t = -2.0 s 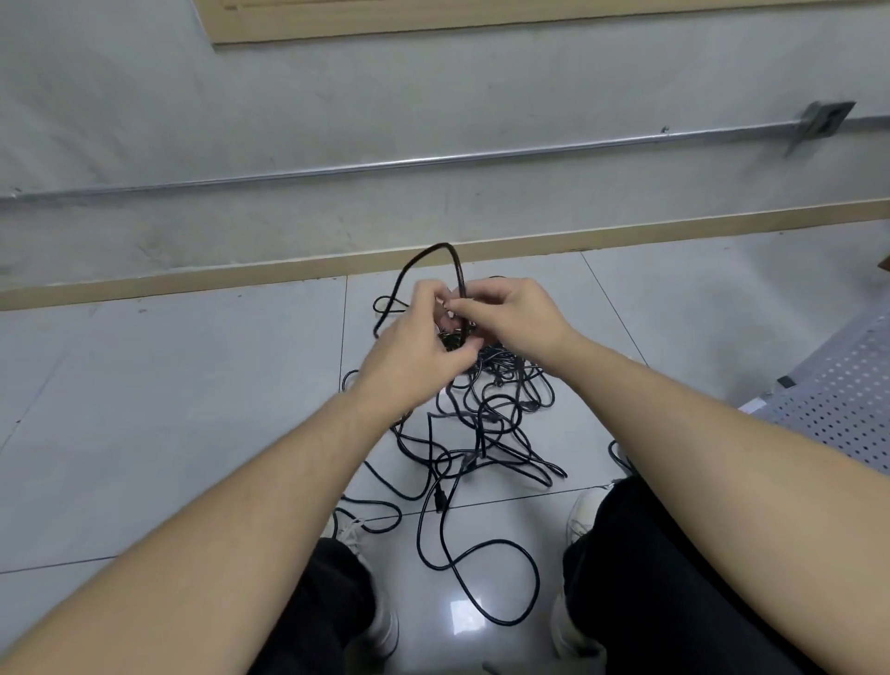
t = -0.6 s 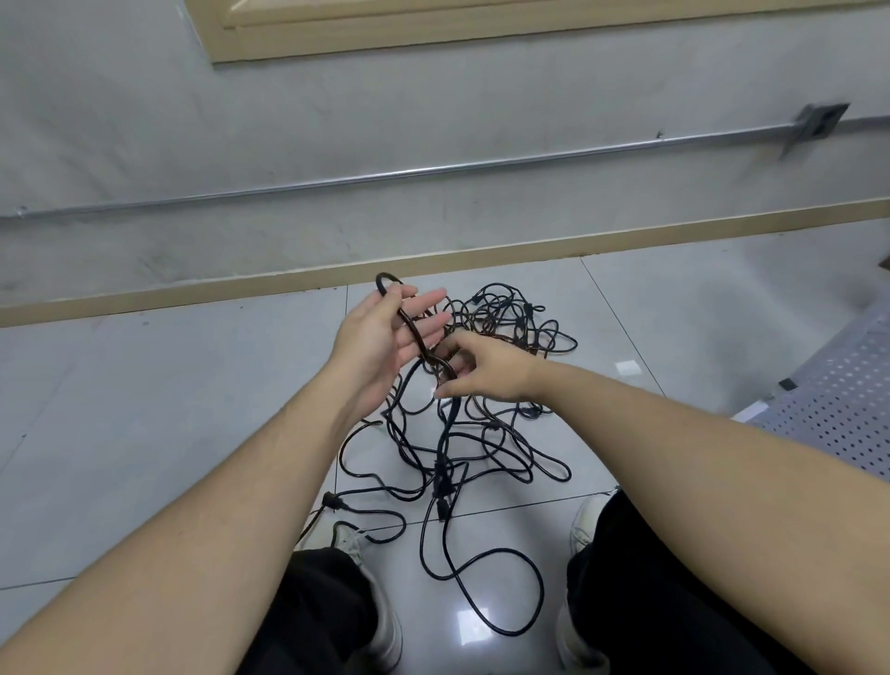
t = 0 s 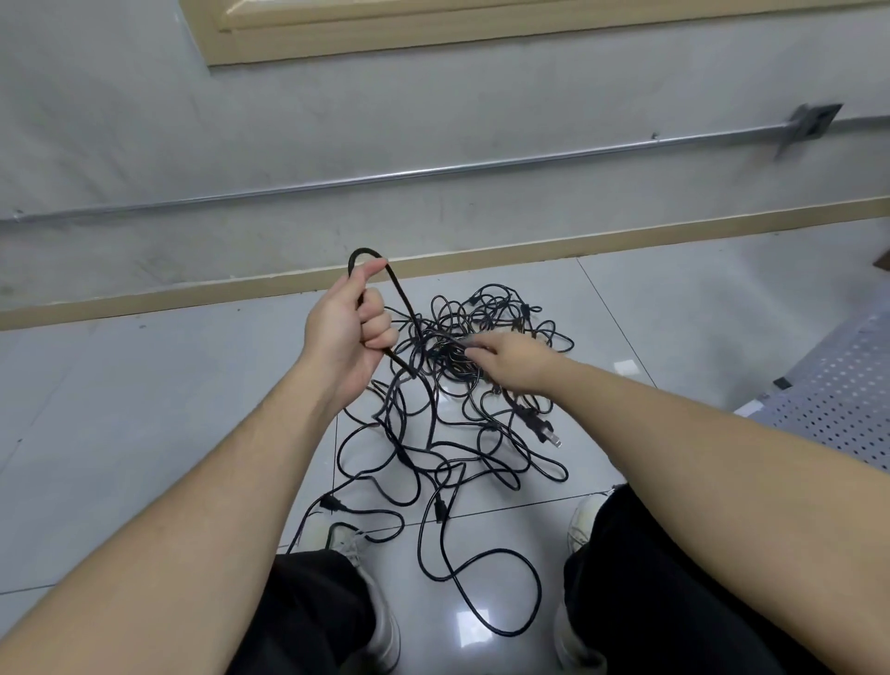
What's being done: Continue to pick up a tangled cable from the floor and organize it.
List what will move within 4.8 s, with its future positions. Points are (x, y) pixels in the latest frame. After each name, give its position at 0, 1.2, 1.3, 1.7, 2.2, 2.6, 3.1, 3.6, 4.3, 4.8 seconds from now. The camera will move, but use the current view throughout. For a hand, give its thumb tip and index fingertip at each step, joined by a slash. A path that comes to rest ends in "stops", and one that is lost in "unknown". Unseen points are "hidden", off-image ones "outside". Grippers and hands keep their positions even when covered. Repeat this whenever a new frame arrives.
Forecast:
black power cable: (414, 355) (419, 361) (413, 359) (408, 355) (407, 326) (458, 321) (473, 295) (486, 315) (508, 342) (475, 322)
left hand: (368, 272)/(386, 268) (364, 290)/(381, 289) (361, 281)/(376, 276) (368, 286)/(383, 291) (371, 316)/(387, 326) (446, 303)/(472, 337) (440, 284)/(467, 301) (473, 321)/(489, 338) (525, 352)/(535, 339) (490, 308)/(499, 274)
right hand: (469, 351)/(464, 348) (506, 320)/(501, 339) (522, 340)/(511, 344) (404, 394)/(393, 371) (445, 324)/(448, 345) (471, 313)/(465, 333) (506, 310)/(513, 339) (524, 255)/(502, 276) (552, 247)/(545, 269) (500, 292)/(472, 311)

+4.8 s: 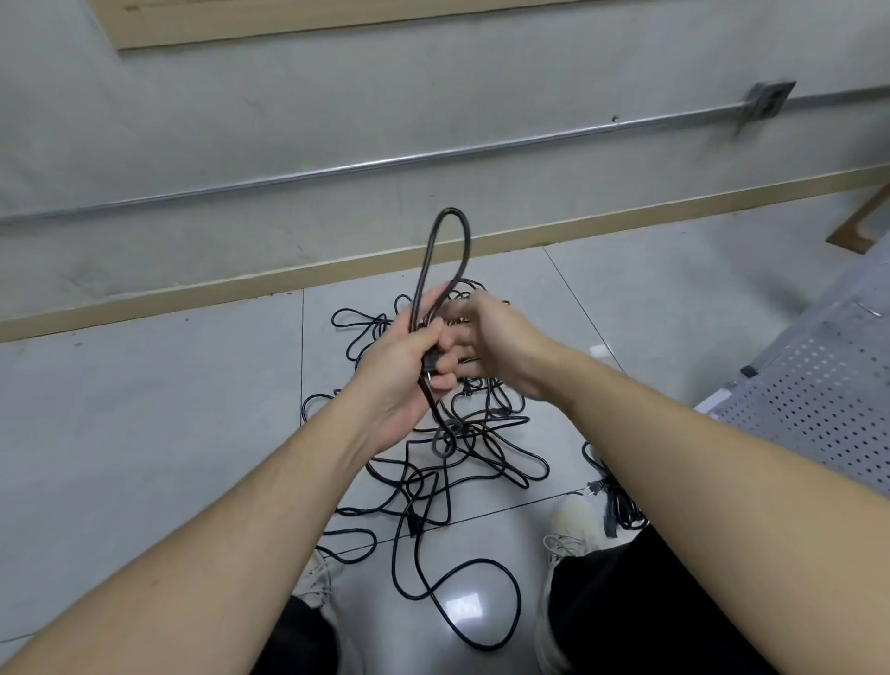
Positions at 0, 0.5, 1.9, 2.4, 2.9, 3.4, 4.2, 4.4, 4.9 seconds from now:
black power cable: (428, 341) (351, 369) (397, 327) (436, 321) (458, 342) (478, 359) (365, 306) (302, 291) (395, 317)
left hand: (444, 324)/(452, 285) (333, 335)/(340, 305) (396, 347)/(392, 331) (440, 356)/(440, 356) (467, 375)/(464, 375) (498, 375)/(511, 376) (354, 277)/(360, 267) (307, 279)/(318, 261) (399, 287)/(406, 310)
right hand: (455, 304)/(426, 326) (414, 401)/(445, 417) (445, 298)/(442, 323) (468, 245)/(491, 272) (477, 265)/(459, 291) (496, 258)/(492, 285) (378, 360)/(388, 386) (390, 386)/(420, 399) (437, 286)/(438, 318)

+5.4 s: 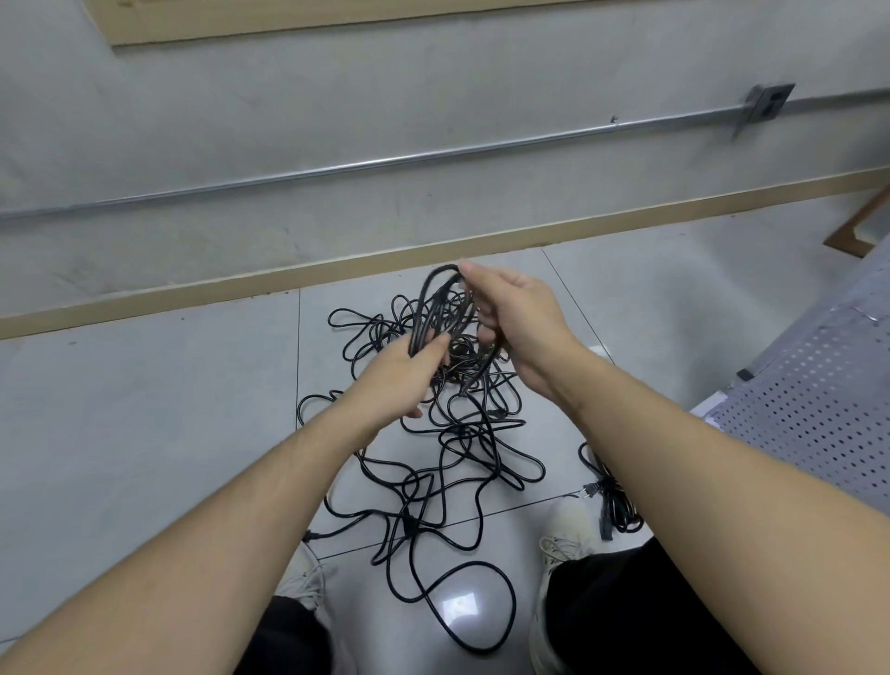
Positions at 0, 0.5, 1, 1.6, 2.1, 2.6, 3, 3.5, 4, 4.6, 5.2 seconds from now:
black power cable: (434, 327) (442, 323) (454, 340) (424, 319) (315, 297) (316, 298) (400, 323) (411, 319) (450, 337) (469, 352) (406, 309)
left hand: (446, 331)/(446, 362) (452, 323)/(456, 365) (475, 345)/(483, 382) (439, 301)/(446, 333) (312, 269)/(334, 288) (336, 281)/(354, 298) (411, 292)/(422, 348) (426, 315)/(417, 373) (473, 338)/(452, 404) (495, 344)/(471, 390) (414, 283)/(426, 330)
right hand: (457, 267)/(461, 288) (479, 251)/(483, 268) (502, 242)/(510, 284) (479, 291)/(435, 319) (401, 364)/(441, 406) (433, 326)/(428, 355) (437, 304)/(437, 321) (462, 282)/(480, 299) (470, 269)/(498, 285) (481, 260)/(498, 252) (459, 330)/(426, 352)

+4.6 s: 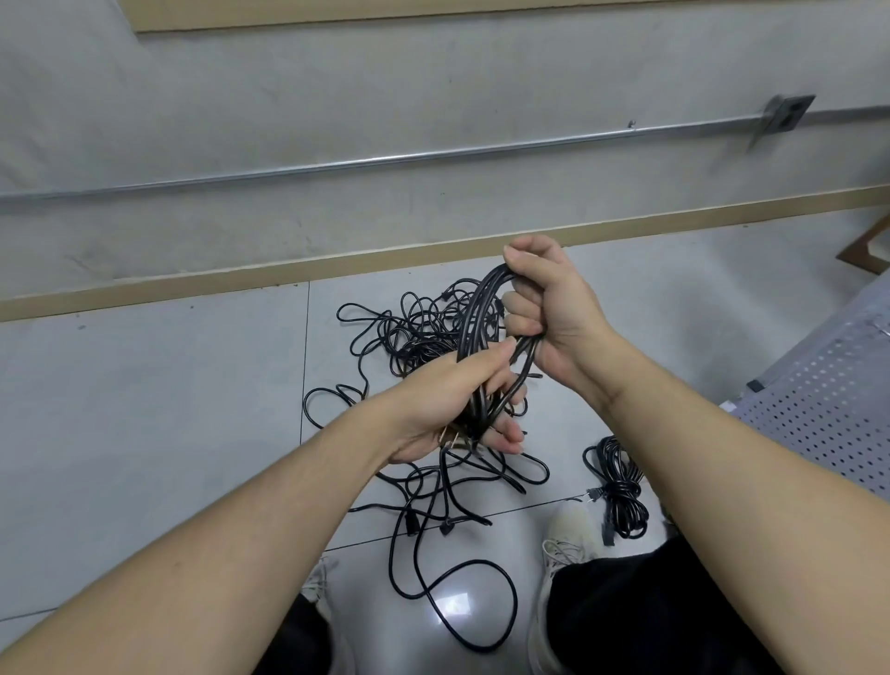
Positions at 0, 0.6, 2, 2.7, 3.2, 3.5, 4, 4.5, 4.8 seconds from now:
black power cable: (487, 351) (426, 306) (448, 326) (472, 334) (472, 340) (470, 343) (462, 345) (415, 315) (444, 323)
left hand: (514, 344)/(489, 389) (434, 280)/(446, 327) (490, 336)/(455, 370) (478, 334)/(461, 393) (501, 342)/(499, 360) (507, 360)/(501, 375) (499, 354)/(495, 376) (436, 305)/(442, 349) (467, 332)/(437, 372)
right hand: (502, 260)/(520, 252) (476, 329)/(442, 349) (462, 320)/(520, 335) (499, 270)/(521, 288) (497, 257)/(505, 281) (496, 251)/(518, 279) (490, 252)/(465, 281) (439, 316)/(446, 325) (481, 333)/(469, 331)

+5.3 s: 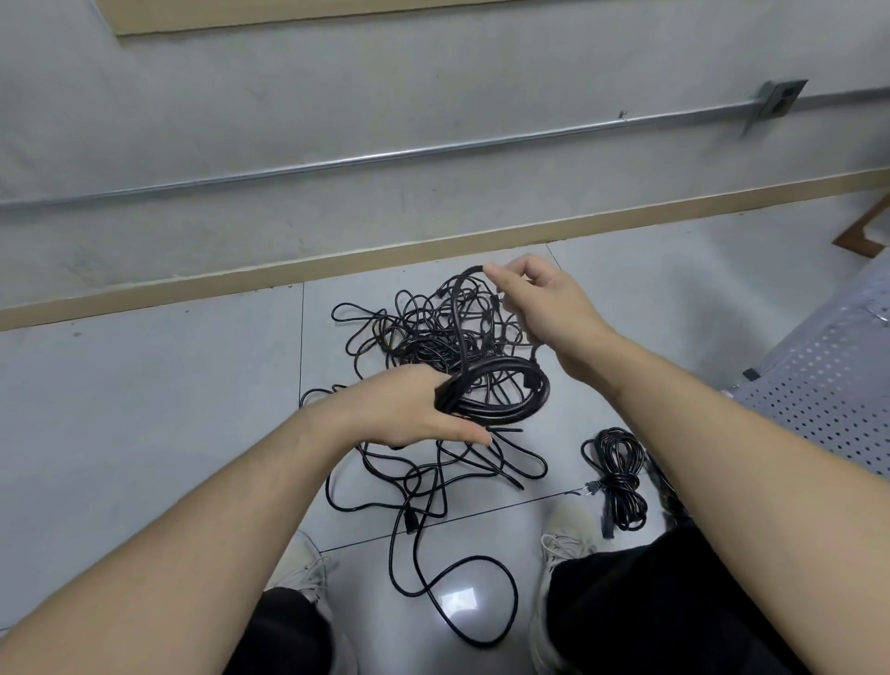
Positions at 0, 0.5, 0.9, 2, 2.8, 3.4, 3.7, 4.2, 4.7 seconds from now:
black power cable: (473, 390) (417, 304) (379, 296) (473, 355) (430, 345) (481, 351) (411, 316) (392, 326) (500, 407)
left hand: (492, 433)/(466, 429) (450, 320)/(403, 296) (355, 273)/(352, 288) (451, 332)/(423, 374) (396, 321)/(394, 349) (465, 327)/(468, 366) (389, 300)/(410, 291) (388, 321)/(390, 327) (503, 371)/(479, 408)
right hand: (486, 264)/(504, 288) (446, 346)/(466, 371) (402, 364)/(413, 373) (473, 343)/(477, 359) (450, 321)/(441, 317) (476, 338)/(501, 362) (456, 351)/(460, 387) (455, 357)/(449, 333) (463, 317)/(478, 322)

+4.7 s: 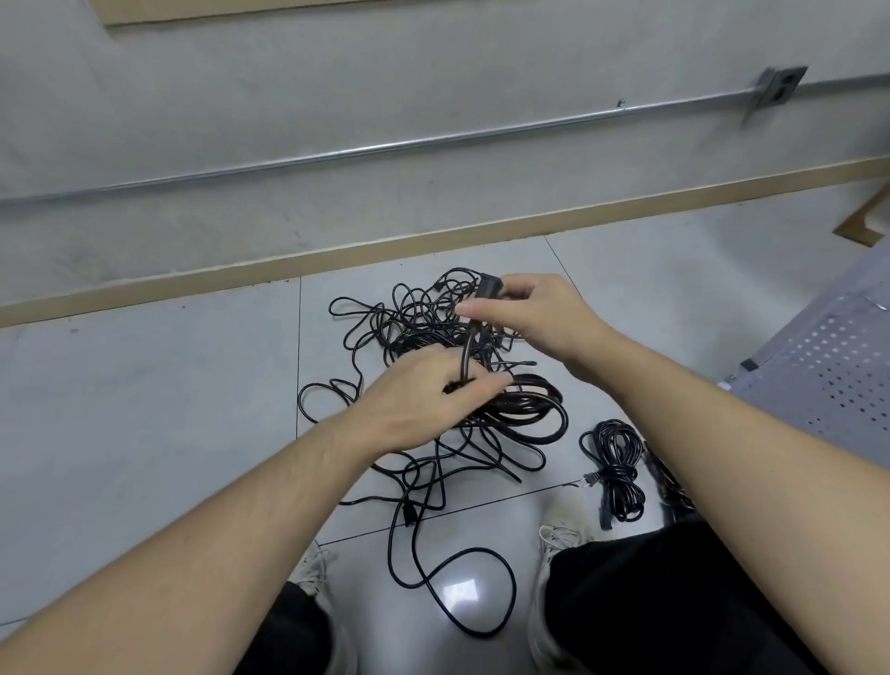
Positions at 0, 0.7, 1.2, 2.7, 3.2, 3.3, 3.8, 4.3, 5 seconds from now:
black power cable: (494, 399) (436, 348) (432, 360) (440, 370) (424, 387) (419, 378) (418, 354) (420, 348) (520, 351)
left hand: (497, 363)/(473, 400) (403, 311)/(391, 295) (417, 317)/(417, 294) (453, 292)/(466, 329) (443, 306)/(435, 309) (429, 299)/(421, 304) (382, 285)/(367, 279) (405, 302)/(408, 306) (499, 304)/(502, 311)
right hand: (456, 309)/(472, 314) (467, 294)/(464, 309) (456, 293)/(448, 300) (455, 301)/(449, 305) (447, 305)/(443, 294) (447, 306)/(435, 306) (420, 323)/(425, 314) (420, 342)/(461, 342) (548, 346)/(532, 346)

